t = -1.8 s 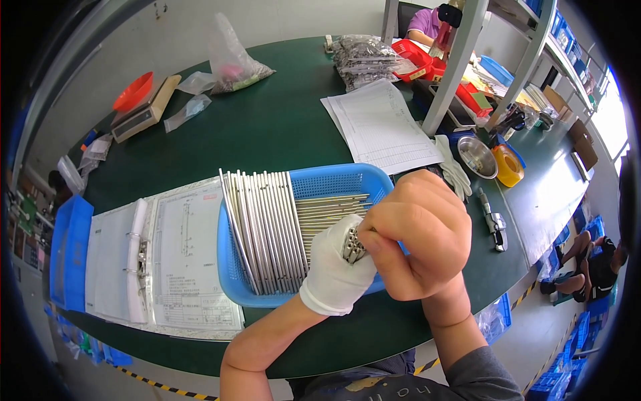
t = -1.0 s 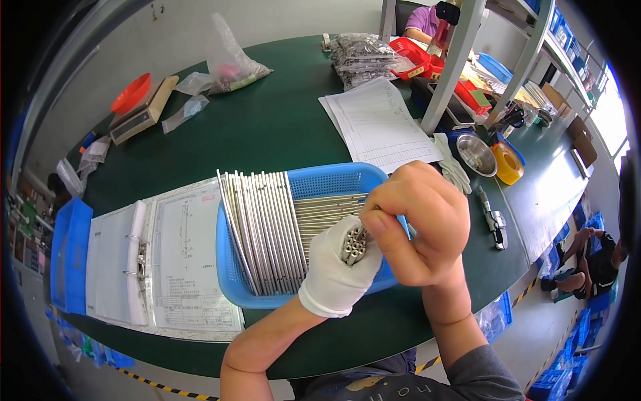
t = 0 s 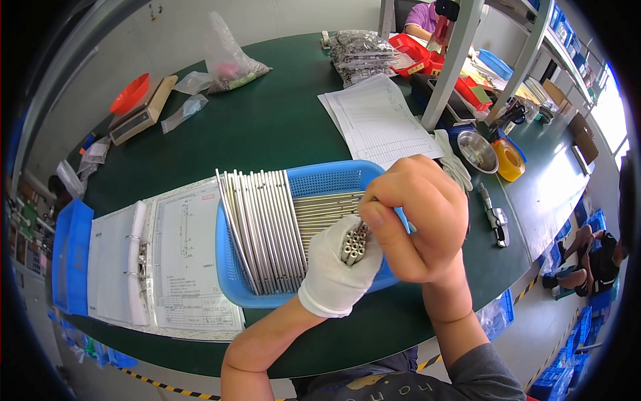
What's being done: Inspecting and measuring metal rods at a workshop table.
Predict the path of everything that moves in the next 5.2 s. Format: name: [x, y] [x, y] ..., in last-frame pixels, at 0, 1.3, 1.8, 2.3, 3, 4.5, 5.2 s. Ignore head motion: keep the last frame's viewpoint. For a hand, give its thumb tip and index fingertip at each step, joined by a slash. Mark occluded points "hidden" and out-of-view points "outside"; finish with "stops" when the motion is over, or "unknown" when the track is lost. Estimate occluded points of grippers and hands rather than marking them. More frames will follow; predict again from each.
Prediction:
bundle of metal rods: [354, 245] [353, 243] [354, 245] [356, 247] [356, 247] [307, 240] [369, 172]
left hand: [379, 237]/[372, 235] [383, 239]/[377, 226] [387, 242]/[380, 227] [389, 242]/[382, 228] [389, 241]/[382, 228] [326, 223]/[333, 229] [391, 169]/[373, 189]
right hand: [373, 213]/[375, 206] [359, 216]/[365, 212] [356, 220]/[369, 216] [356, 224]/[364, 219] [362, 228]/[368, 222] [464, 174]/[463, 174] [436, 212]/[439, 214]

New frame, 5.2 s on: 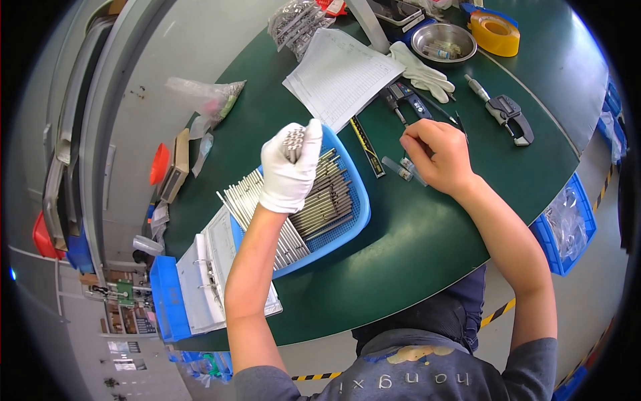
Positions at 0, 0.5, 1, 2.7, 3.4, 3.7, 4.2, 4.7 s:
bundle of metal rods: [293, 143] [321, 176] [317, 196] hidden hidden hidden hidden hidden
thin metal pin gauge: hidden hidden hidden hidden [367, 168] [351, 180] stops
small clear plastic vial: [413, 170] [413, 170] [413, 170] [353, 148] [328, 153] [324, 163] [319, 174] [315, 178]
left hand: [315, 127]/[308, 154] [339, 178]/[310, 180] [327, 221]/[307, 173] [338, 178]/[336, 161] [334, 168]/[341, 156] [335, 177]/[337, 164] [336, 179]/[333, 175] [333, 179]/[331, 172]
right hand: [406, 138]/[410, 139] [400, 147]/[407, 147] [429, 115]/[428, 111] [377, 168]/[381, 157] [373, 170]/[365, 141] [367, 184]/[358, 147] [366, 187]/[354, 151] [360, 193]/[348, 166]

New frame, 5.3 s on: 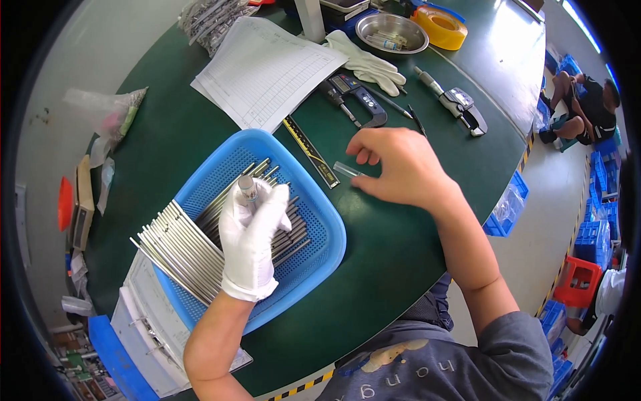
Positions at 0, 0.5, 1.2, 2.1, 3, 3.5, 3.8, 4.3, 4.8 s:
thin metal pin gauge: hidden hidden [344, 146] [331, 191] hidden hidden hidden hidden hidden
small clear plastic vial: [247, 189] [303, 219] [259, 212] [298, 219] [298, 220] [304, 220] [289, 215] [284, 214] [304, 214]
small clear plastic vial: [348, 170] [337, 201] [304, 199] [320, 200] [324, 199] [327, 204] [330, 197] [328, 201] [319, 212]
left hand: [277, 188]/[278, 188] [324, 210]/[313, 193] [297, 201]/[303, 239] [322, 224]/[319, 214] [324, 223]/[319, 218] [327, 223]/[319, 227] [316, 213]/[317, 230] [310, 211]/[316, 242] [325, 223]/[327, 221]
right hand: [362, 177]/[359, 155] [344, 210]/[329, 186] [359, 186]/[352, 177] [356, 167]/[338, 175] [342, 183]/[326, 178] [340, 192]/[324, 191] [339, 202]/[320, 191] [330, 215]/[313, 186] [330, 217]/[295, 185]

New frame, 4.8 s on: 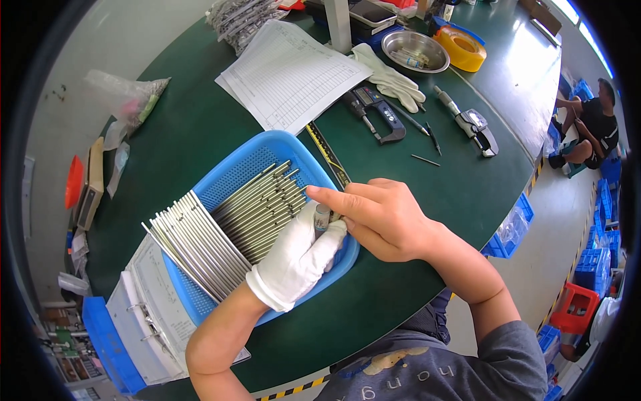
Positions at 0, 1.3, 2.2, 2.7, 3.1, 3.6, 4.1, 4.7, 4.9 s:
thin metal pin gauge: [426, 160] hidden hidden [327, 173] hidden hidden hidden hidden hidden
small clear plastic vial: [322, 217] [300, 227] [310, 200] [310, 206] [316, 211] [319, 216] [298, 207] [308, 209] [302, 210]
small clear plastic vial: [337, 216] [321, 215] [322, 187] [327, 188] [338, 186] [336, 195] [317, 188] [336, 225] [341, 229]
left hand: [342, 227]/[343, 225] [330, 224]/[324, 239] [334, 202]/[332, 198] [338, 206]/[336, 202] [338, 213]/[333, 208] [335, 215]/[329, 211] [324, 209]/[322, 209] [323, 210]/[336, 209] [320, 208]/[337, 200]
right hand: [347, 221]/[319, 188] [414, 122]/[408, 117] [382, 138]/[385, 139] [341, 168]/[324, 157] [355, 181]/[322, 160] [350, 196]/[319, 172] [335, 220]/[318, 163] [319, 242]/[309, 186] [317, 251]/[304, 196]

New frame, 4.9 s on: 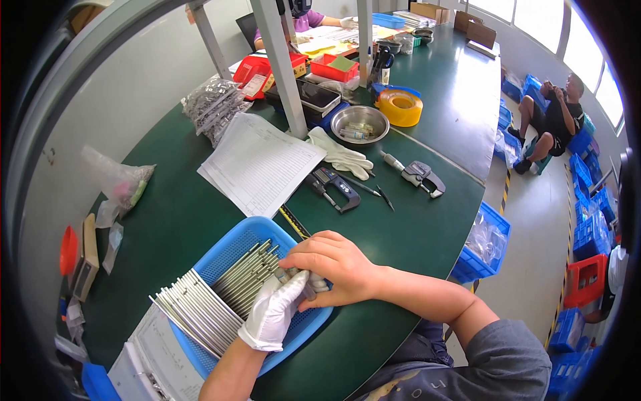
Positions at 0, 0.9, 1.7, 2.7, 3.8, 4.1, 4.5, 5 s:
small clear plastic vial: [284, 275] [383, 173] hidden hidden [378, 175] stops
small clear plastic vial: [317, 285] [388, 172] hidden hidden [385, 175] stops
steel bowl with vials: [360, 125] [360, 125] [360, 125] [360, 125] [360, 125] [360, 125] [356, 125] [382, 245]
left hand: [298, 271]/[312, 264] [296, 270]/[308, 270] [176, 328]/[166, 321] [276, 323]/[243, 309] [250, 349]/[233, 332] [236, 353]/[227, 344] [232, 358]/[229, 351] [229, 347]/[224, 341]
right hand: [303, 307]/[284, 263] [382, 189]/[386, 155] [392, 169]/[389, 163] [386, 200]/[381, 188] [398, 198]/[395, 194] [379, 122]/[379, 119] [375, 116]/[378, 119] [389, 213]/[394, 215]

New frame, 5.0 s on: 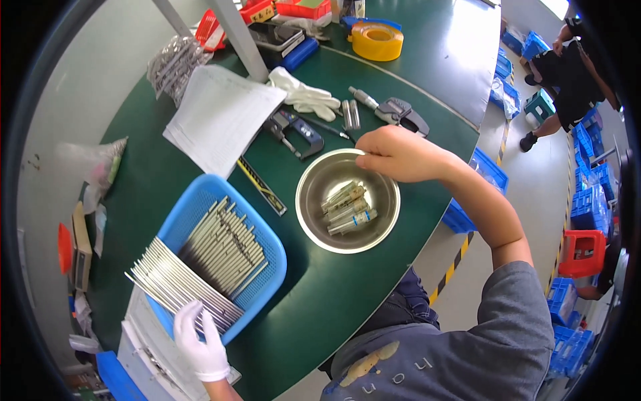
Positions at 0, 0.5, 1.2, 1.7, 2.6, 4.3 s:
steel bowl with vials: [348, 200] [341, 253] stops
left hand: [203, 316]/[198, 309] [210, 319]/[205, 312] [230, 307]/[230, 314] [260, 310]/[247, 317] [272, 320]/[257, 301] [267, 323]/[257, 303]
right hand: [359, 161]/[368, 163] [349, 213]/[344, 204] [366, 205]/[353, 208] [379, 185]/[371, 184] [406, 188]/[407, 177] [417, 179]/[414, 166]

